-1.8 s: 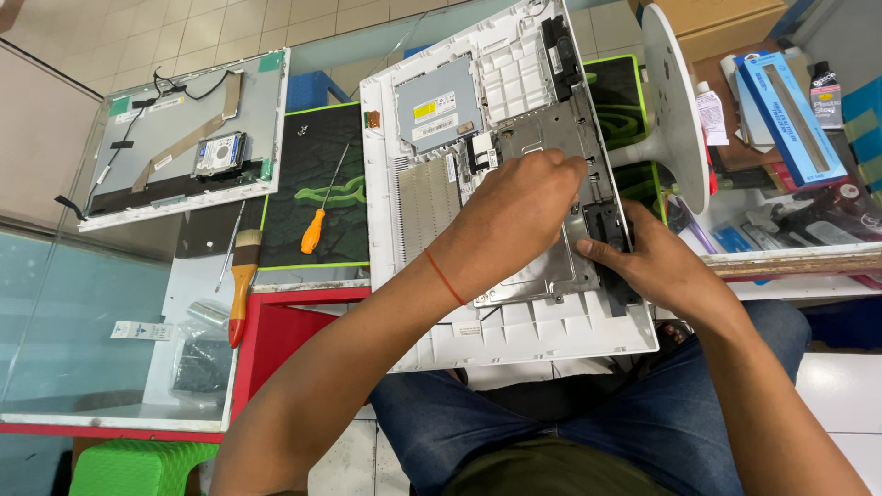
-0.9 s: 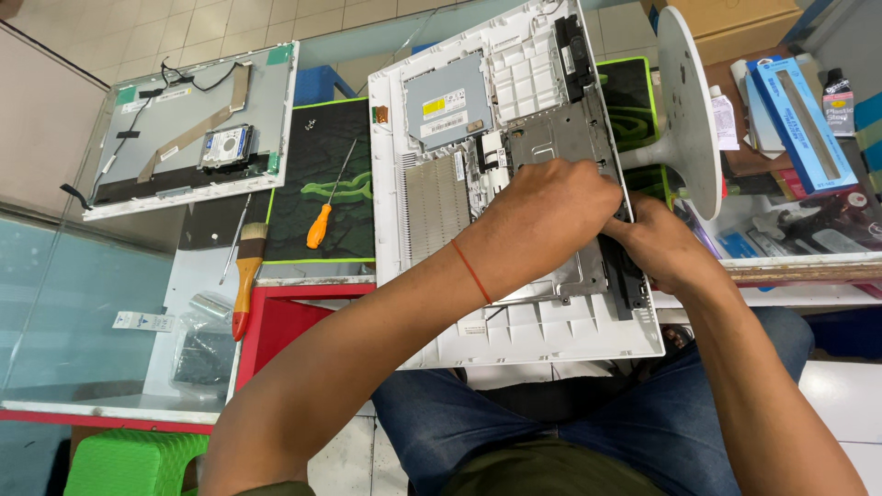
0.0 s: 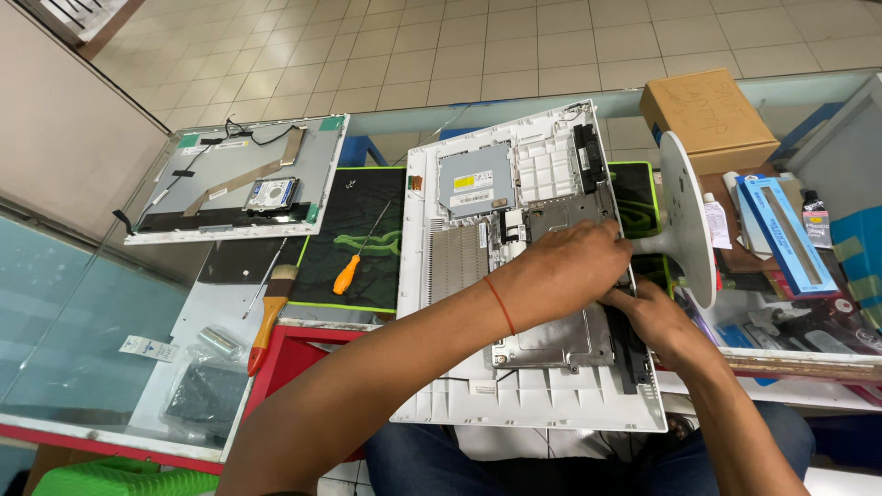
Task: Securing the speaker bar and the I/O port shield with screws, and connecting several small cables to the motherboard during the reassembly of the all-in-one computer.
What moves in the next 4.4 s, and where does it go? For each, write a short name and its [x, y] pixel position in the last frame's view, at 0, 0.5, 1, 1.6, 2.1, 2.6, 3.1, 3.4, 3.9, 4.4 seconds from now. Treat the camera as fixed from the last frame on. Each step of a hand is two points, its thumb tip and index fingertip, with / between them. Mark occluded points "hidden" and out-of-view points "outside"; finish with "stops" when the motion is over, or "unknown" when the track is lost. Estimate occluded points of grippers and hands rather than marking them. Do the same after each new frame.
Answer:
neon green screwdriver: hidden hidden hidden hidden hidden hidden hidden hidden [540, 176] [474, 180]
left hand: [601, 269]/[610, 263] [604, 274]/[593, 288] [620, 271]/[612, 285] [608, 269]/[605, 279] [614, 277]/[601, 286] [605, 271]/[594, 288] [607, 273]/[596, 287] [612, 273]/[603, 282] [549, 190]/[524, 189] [493, 204]/[466, 185]
right hand: [600, 287]/[604, 290] [606, 290]/[613, 298] [599, 287]/[601, 297] [598, 282]/[604, 294] [597, 283]/[605, 301] [598, 283]/[605, 294] [592, 286]/[601, 294] [595, 286]/[596, 291] [600, 290]/[603, 297] [630, 406]/[621, 405]

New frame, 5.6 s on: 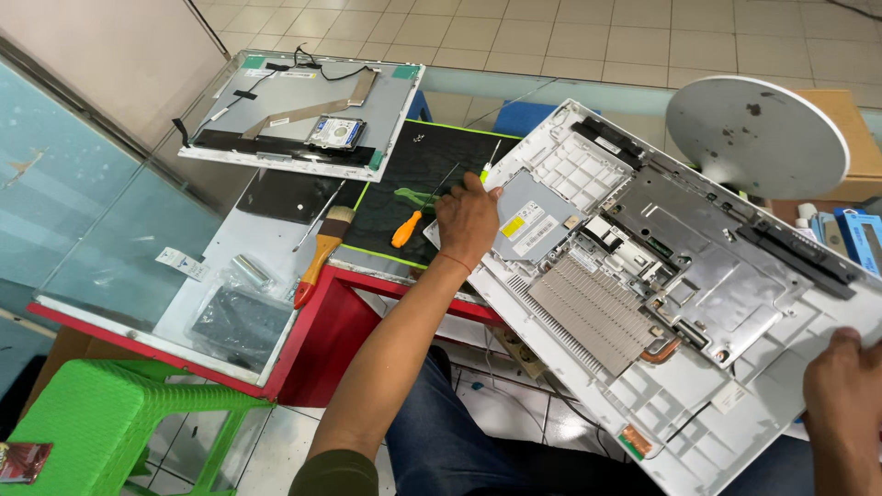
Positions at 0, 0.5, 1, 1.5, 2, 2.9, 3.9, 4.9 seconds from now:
white all-in-one computer chassis with stand: [648, 276] [636, 235] [628, 233] stops
neon green screwdriver: [487, 169] [462, 195] [399, 152] [391, 145] [389, 143] [383, 143] [598, 329] [656, 308]
left hand: [498, 188]/[474, 189] [480, 208]/[447, 201] [399, 164]/[393, 161] [395, 156]/[388, 152] [391, 154]/[387, 155] [385, 155]/[382, 158] [594, 341]/[591, 324] [647, 312]/[644, 303]

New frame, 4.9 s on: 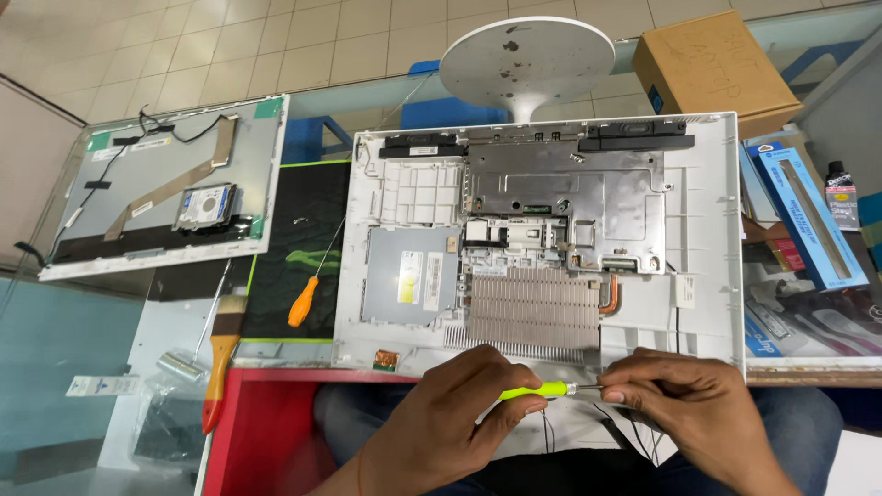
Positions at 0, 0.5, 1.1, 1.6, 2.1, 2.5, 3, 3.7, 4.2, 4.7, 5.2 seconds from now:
left hand: [537, 400]/[533, 387] [551, 176]/[537, 186] [542, 209]/[558, 191] [556, 212]/[581, 171] [549, 210]/[570, 183] [549, 207]/[570, 188] [561, 200]/[576, 184] [560, 195]/[574, 185] [559, 199]/[573, 188] [564, 196]/[584, 175] [571, 207]/[588, 187]
right hand: [608, 394]/[603, 380] [579, 236]/[556, 203] [584, 172]/[625, 203] [581, 178]/[615, 206] [581, 186]/[621, 205] [584, 177]/[627, 199] [590, 167]/[596, 221] [592, 163]/[618, 209] [589, 167]/[624, 205] [591, 165]/[607, 218] [588, 164]/[597, 224]

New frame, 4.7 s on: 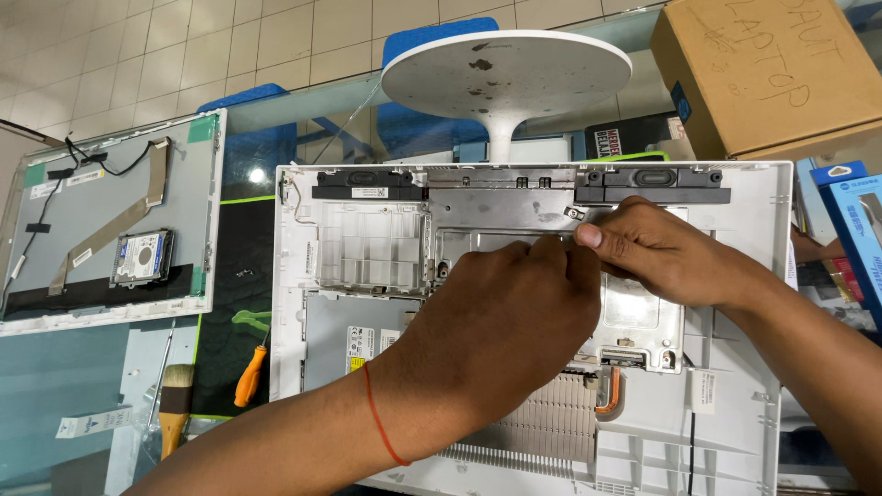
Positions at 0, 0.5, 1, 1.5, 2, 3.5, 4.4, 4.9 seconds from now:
left hand: [541, 285]/[569, 253] [552, 298]/[576, 272] [536, 299]/[556, 279] [536, 304]/[549, 297] [537, 301]/[556, 278] [581, 278]/[584, 299] [526, 281]/[576, 293] [530, 287]/[580, 297]
right hand: [581, 234]/[606, 294] [576, 234]/[593, 303] [574, 238]/[633, 271] [568, 248]/[613, 281] [567, 245]/[626, 272] [590, 230]/[575, 263] [579, 286]/[608, 277] [577, 279]/[571, 286]

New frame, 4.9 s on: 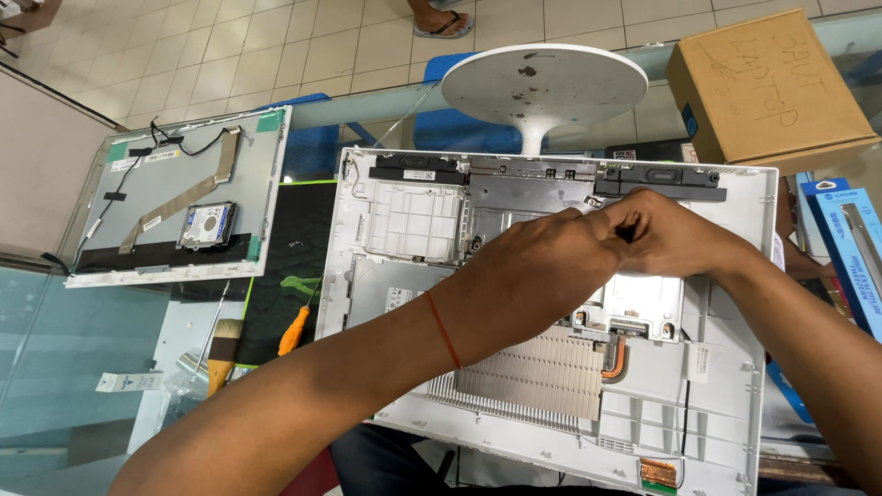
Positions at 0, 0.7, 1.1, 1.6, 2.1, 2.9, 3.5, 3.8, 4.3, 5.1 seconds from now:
neon green screwdriver: hidden hidden hidden hidden hidden hidden [426, 212] [395, 242] [402, 269] [400, 229]
left hand: [556, 257]/[598, 267] [567, 252]/[582, 274] [568, 259]/[589, 280] [597, 243]/[590, 254] [597, 234]/[598, 231] [576, 256]/[576, 274] [410, 216]/[417, 217] [373, 240]/[389, 259] [379, 273]/[400, 279] [375, 232]/[393, 227]
right hand: [594, 263]/[589, 268] [606, 252]/[606, 265] [597, 253]/[594, 262] [597, 265]/[603, 257] [591, 268]/[590, 263] [570, 266]/[569, 264] [659, 182]/[631, 194] [647, 200]/[622, 222] [582, 228]/[561, 229] [481, 222]/[475, 206]

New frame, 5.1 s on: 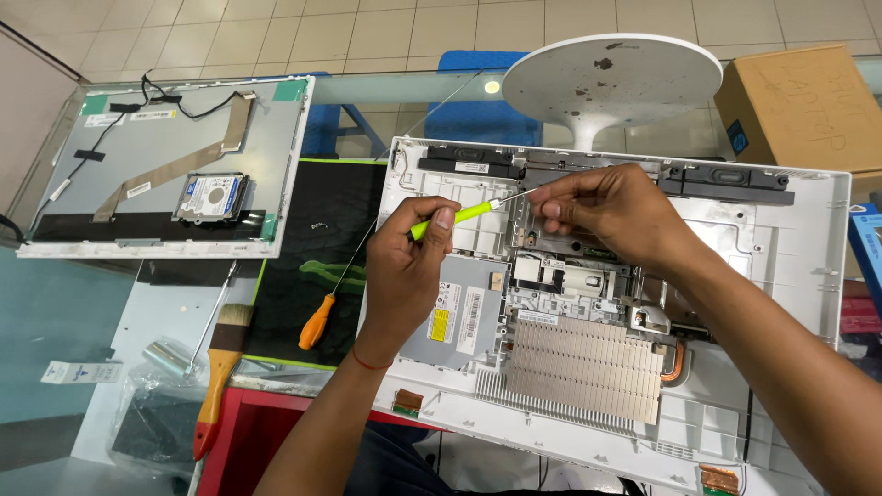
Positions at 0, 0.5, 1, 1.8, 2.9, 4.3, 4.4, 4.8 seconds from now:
neon green screwdriver: [469, 214] [485, 222] [494, 219] [506, 227] hidden hidden hidden hidden
left hand: [444, 215]/[458, 212] [464, 219]/[479, 221] [488, 216]/[499, 218] [511, 216]/[497, 232] [534, 211]/[528, 212] [510, 223]/[528, 228] [508, 222]/[526, 226] [527, 236]/[555, 221]
right hand: [541, 215]/[533, 198] [544, 220]/[536, 205] [552, 213]/[545, 198] [598, 192]/[529, 201] [574, 201]/[534, 222] [536, 242]/[524, 227] [535, 242]/[524, 227] [531, 245]/[528, 240]

